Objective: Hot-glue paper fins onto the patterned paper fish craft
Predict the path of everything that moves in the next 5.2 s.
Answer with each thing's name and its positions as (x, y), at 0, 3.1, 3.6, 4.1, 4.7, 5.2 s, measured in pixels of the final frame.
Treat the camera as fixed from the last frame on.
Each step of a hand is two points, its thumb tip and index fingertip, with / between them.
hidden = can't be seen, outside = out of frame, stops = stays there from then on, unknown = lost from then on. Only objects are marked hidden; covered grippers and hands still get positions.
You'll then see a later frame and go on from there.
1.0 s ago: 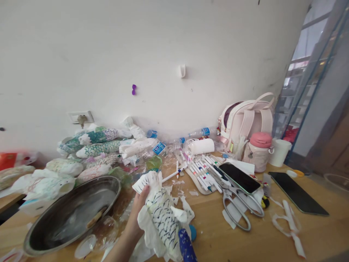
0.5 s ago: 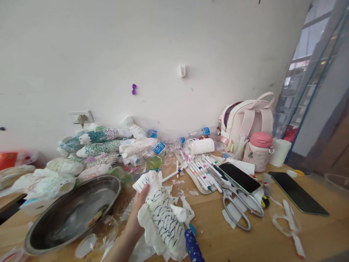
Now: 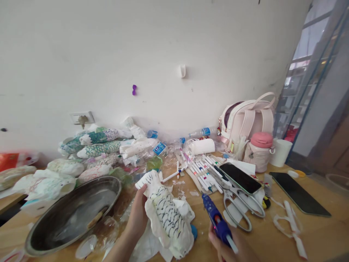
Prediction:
white paper fish with black scale pattern: (166, 215) hidden (188, 185) (184, 184) (185, 182) (181, 181)
blue hot glue gun: (217, 221) (207, 184) stops

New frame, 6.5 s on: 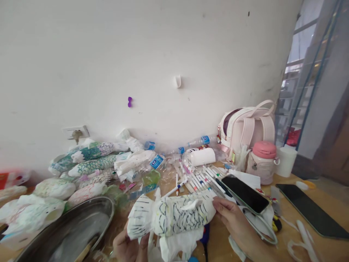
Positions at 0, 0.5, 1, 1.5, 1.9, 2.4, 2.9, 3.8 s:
white paper fish with black scale pattern: (176, 216) (176, 216) (174, 215) (175, 214) (179, 211) (181, 210) (180, 213) (175, 204)
right hand: (214, 201)/(209, 208) (214, 201)/(212, 207) (211, 205)/(206, 193) (210, 205)/(208, 206) (215, 200)/(211, 199) (213, 204)/(213, 210) (214, 203)/(213, 209) (215, 206)/(204, 219)

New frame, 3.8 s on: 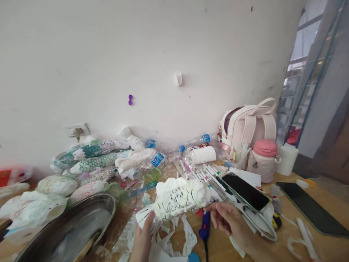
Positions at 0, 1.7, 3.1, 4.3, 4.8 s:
white paper fish with black scale pattern: (176, 201) (179, 206) (169, 196) hidden (144, 201)
left hand: (148, 210)/(150, 206) (149, 216)/(152, 214) (148, 212)/(147, 205) unknown
right hand: (215, 203)/(205, 216) (211, 242)/(195, 202) (230, 203)/(229, 216) (231, 194)/(230, 204) (219, 241)/outside

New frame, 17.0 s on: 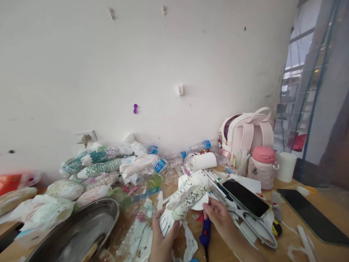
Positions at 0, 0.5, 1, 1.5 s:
left hand: (173, 218)/(164, 212) (174, 219)/(166, 211) (175, 220)/(168, 209) (178, 226)/(171, 213)

